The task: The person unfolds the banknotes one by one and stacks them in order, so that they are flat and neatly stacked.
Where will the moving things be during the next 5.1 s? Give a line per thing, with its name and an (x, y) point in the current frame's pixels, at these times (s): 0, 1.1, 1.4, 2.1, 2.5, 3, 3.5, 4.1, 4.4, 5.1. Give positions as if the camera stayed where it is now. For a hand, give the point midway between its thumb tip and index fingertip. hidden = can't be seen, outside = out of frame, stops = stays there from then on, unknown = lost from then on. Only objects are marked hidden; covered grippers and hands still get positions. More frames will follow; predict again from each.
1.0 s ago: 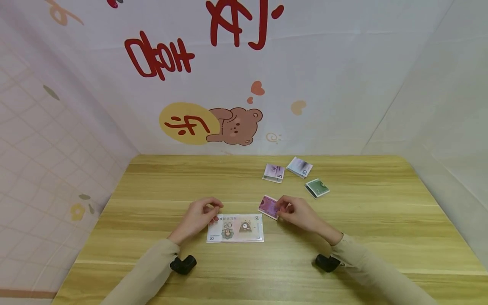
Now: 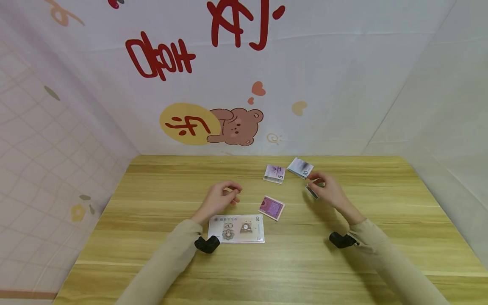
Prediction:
blue 10 banknote: (300, 167) (296, 168) (297, 168) (296, 177) (295, 179) (293, 182) (292, 186) (289, 181) (284, 181) (273, 191)
left hand: (240, 192) (282, 189) (292, 189) (287, 182) (288, 183) (291, 183) (289, 186) (287, 179) (280, 174) (273, 187)
right hand: (311, 181) (304, 172) (303, 173) (302, 182) (300, 184) (297, 184) (295, 187) (293, 183) (289, 182) (273, 193)

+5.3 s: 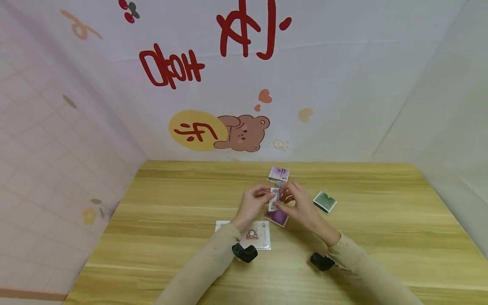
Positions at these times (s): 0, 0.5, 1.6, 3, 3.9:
blue 10 banknote: (274, 199) (270, 196) (260, 209) (246, 228) (242, 232)
left hand: (275, 192) (258, 188) (242, 201) (226, 223) (221, 229)
right hand: (278, 200) (288, 193) (283, 205) (268, 225) (263, 229)

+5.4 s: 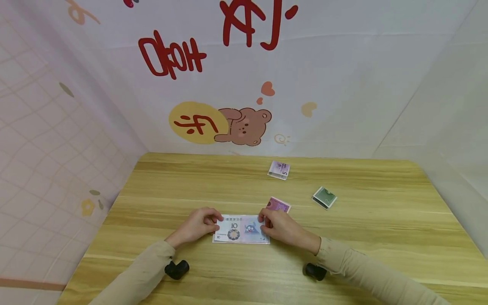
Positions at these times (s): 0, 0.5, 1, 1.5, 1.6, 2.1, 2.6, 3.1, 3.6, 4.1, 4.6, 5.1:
purple 5 banknote: (279, 170) (279, 170) (279, 170) (279, 170) (279, 170) (279, 170) (279, 171) (278, 174) (276, 177) (274, 179) stops
left hand: (220, 226) (220, 225) (223, 215) (232, 207) (233, 204) (243, 194) (251, 191) (256, 184) (266, 175) (267, 177) (267, 179) (265, 180)
right hand: (261, 227) (261, 226) (270, 215) (285, 208) (287, 205) (289, 182) (287, 172) (286, 178) (283, 183) (280, 186) (278, 188) (276, 189)

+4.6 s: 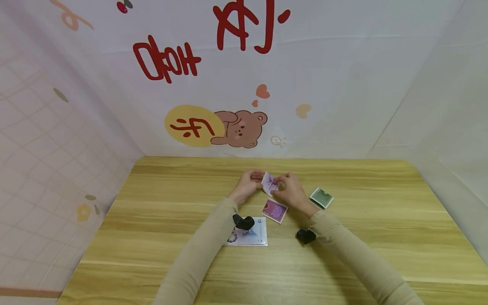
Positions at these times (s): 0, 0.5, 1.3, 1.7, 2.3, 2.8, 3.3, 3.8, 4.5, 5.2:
purple 5 banknote: (269, 183) (268, 183) (266, 181) (265, 178) (262, 177) (259, 182) (259, 186) (269, 184) (268, 180) (265, 180)
pale green 1 banknote: hidden hidden hidden hidden hidden hidden (254, 188) (252, 187) (241, 188) (239, 190)
left hand: (264, 181) (262, 182) (264, 180) (264, 176) (263, 176) (259, 178) (257, 181) (246, 180) (235, 182) (236, 178)
right hand: (274, 189) (272, 191) (271, 188) (268, 186) (263, 181) (260, 184) (263, 185) (274, 181) (287, 176) (286, 175)

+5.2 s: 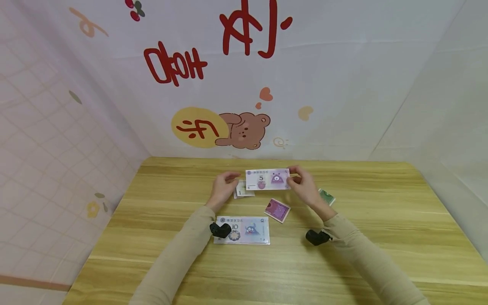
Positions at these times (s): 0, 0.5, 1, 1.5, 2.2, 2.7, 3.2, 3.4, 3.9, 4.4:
purple 5 banknote: (268, 180) (262, 180) (257, 185) (252, 200) (247, 217) (241, 227) stops
left hand: (239, 178) (241, 176) (235, 183) (230, 199) (225, 215) (220, 226) stops
right hand: (288, 175) (282, 178) (280, 181) (274, 198) (267, 216) (263, 225) (262, 228) stops

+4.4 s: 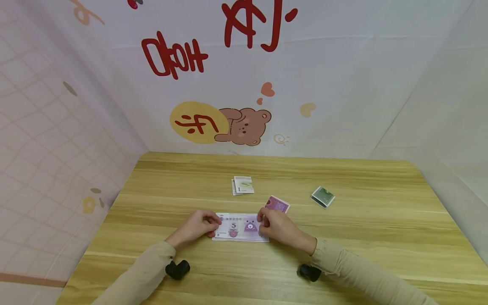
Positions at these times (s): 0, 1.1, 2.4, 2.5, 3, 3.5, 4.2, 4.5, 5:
pale green 1 banknote: (243, 185) (243, 185) (244, 187) (245, 187) (249, 188) (257, 190) (257, 194) (258, 197) (259, 203)
left hand: (220, 227) (227, 197) (236, 187) (236, 186) (243, 186) (254, 189) (247, 192) (242, 193) (237, 198)
right hand: (261, 227) (254, 202) (251, 192) (252, 193) (254, 194) (257, 193) (267, 193) (271, 196) (277, 201)

